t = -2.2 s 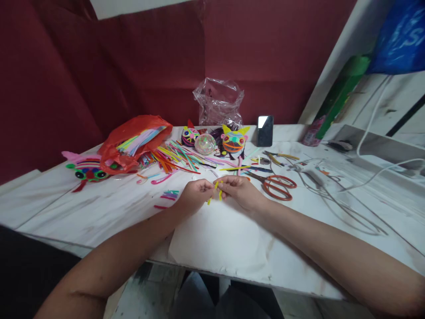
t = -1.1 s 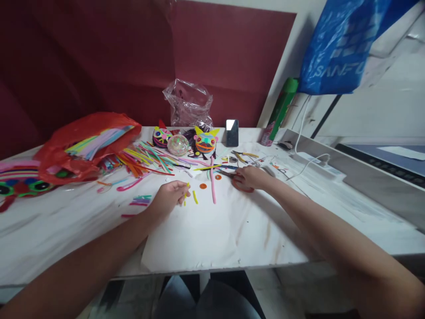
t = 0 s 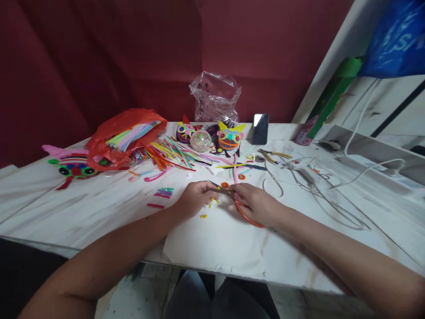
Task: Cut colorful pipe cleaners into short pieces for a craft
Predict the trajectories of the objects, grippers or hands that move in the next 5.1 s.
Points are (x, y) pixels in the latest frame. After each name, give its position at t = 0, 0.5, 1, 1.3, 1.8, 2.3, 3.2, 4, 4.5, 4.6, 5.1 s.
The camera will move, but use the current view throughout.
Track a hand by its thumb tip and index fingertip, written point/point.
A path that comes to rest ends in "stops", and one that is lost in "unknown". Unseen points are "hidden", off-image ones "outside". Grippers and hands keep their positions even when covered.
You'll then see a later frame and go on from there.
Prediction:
orange-handled scissors: (238, 202) (241, 199) (272, 182) (270, 186) (270, 186) (270, 186) (270, 186) (270, 186) (270, 186) (271, 184) (277, 180)
short yellow pipe cleaner piece: (212, 198) (205, 201) (199, 198) (200, 192) (202, 191) (209, 188) (211, 196) (207, 188) (200, 179) stops
short yellow pipe cleaner piece: (218, 201) (218, 201) (218, 201) (218, 201) (218, 201) (218, 201) (210, 201) (207, 192) (201, 185) stops
left hand: (214, 194)/(217, 194) (214, 190)/(213, 193) (209, 189)/(208, 190) (206, 183)/(205, 184) (206, 183)/(206, 185) (211, 187)/(209, 186) (213, 190)/(211, 190) (206, 181)/(202, 182) (199, 174)/(196, 176) stops
right hand: (230, 207)/(227, 192) (234, 197)/(237, 198) (270, 179)/(272, 178) (200, 222)/(201, 223) (230, 187)/(232, 191) (216, 192)/(217, 195) (220, 191)/(207, 189) (208, 199)/(210, 205) (241, 173)/(238, 174) (263, 171)/(261, 169) (281, 186)/(281, 181)

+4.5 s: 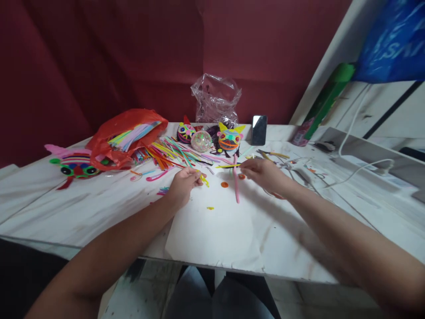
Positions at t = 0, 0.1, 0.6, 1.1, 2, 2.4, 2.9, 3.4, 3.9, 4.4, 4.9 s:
orange-handled scissors: (274, 189) (271, 182) (277, 179) (233, 183) (207, 186) (209, 186) (212, 186) (230, 181) (274, 177) (282, 184) (282, 187)
short yellow pipe cleaner piece: (203, 178) (204, 178) (205, 178) (195, 164) (194, 163) (196, 163) (194, 163) (193, 163) (195, 172) (161, 184) (159, 186)
short yellow pipe cleaner piece: (206, 183) (207, 181) (207, 181) (193, 166) (192, 165) (194, 164) (192, 164) (191, 164) (197, 175) (162, 183) (165, 181)
left hand: (202, 173)/(199, 175) (203, 173)/(199, 174) (201, 172)/(197, 173) (189, 163)/(185, 165) (190, 164)/(186, 164) (191, 165)/(188, 166) (190, 164)/(187, 166) (188, 163)/(184, 165) (196, 165)/(191, 167) (166, 179)/(166, 181) (162, 182)/(167, 182)
right hand: (243, 172)/(239, 173) (263, 171)/(261, 169) (280, 184)/(280, 180) (230, 185)/(230, 181) (201, 184)/(207, 184) (202, 181)/(207, 185) (205, 182)/(209, 186) (221, 176)/(223, 182) (275, 181)/(277, 181) (278, 187)/(279, 184) (280, 188)/(280, 182)

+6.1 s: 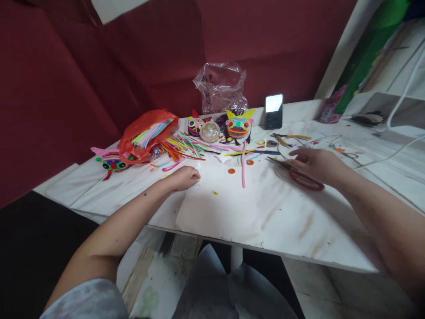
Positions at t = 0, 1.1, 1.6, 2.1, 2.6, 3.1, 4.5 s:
left hand: (195, 179)/(197, 182) (227, 180)/(227, 182) (241, 167)/(241, 170) (235, 174)/(236, 177) (235, 177)/(236, 180) (235, 180)/(238, 183) (234, 183)/(238, 185)
right hand: (289, 161)/(290, 157) (250, 180)/(244, 173) (272, 148)/(268, 152) (285, 140)/(283, 144) (275, 130)/(272, 132) (264, 134)/(260, 135) (263, 151)/(260, 153)

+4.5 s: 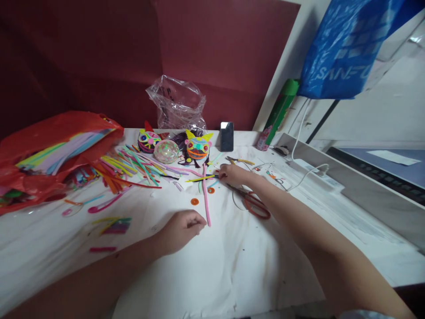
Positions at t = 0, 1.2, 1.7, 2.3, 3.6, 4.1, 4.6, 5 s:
right hand: (224, 180)/(220, 181) (210, 171)/(210, 172) (216, 170)/(212, 169) (225, 164)/(223, 166) (219, 166)/(215, 167) (220, 164)/(218, 161) (212, 157)/(211, 158) (215, 157)/(214, 152)

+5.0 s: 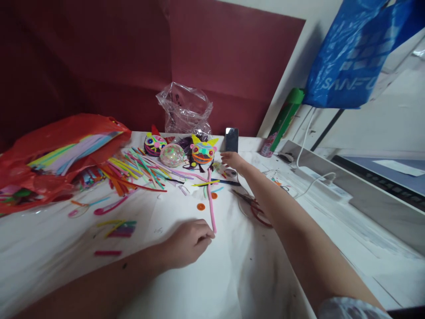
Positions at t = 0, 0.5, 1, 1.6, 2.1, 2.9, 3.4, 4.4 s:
orange-handled scissors: (256, 208) (265, 208) (286, 200) (348, 210) (334, 222) stops
right hand: (221, 161)/(219, 157) (259, 208)/(258, 208) (267, 196)/(266, 190) (324, 204)/(323, 203) (322, 204)/(316, 203) (289, 183)/(287, 182) (253, 174)/(250, 172) (241, 159)/(242, 157)

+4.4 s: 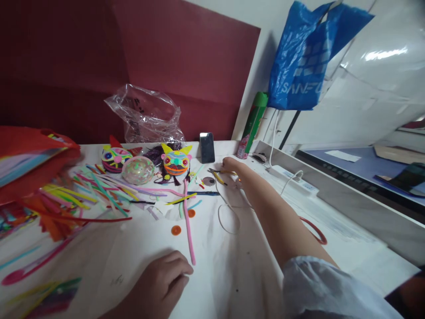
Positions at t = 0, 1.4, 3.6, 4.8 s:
right hand: (219, 166)/(219, 163) (204, 164)/(201, 164) (210, 163)/(210, 164) (254, 169)/(255, 166)

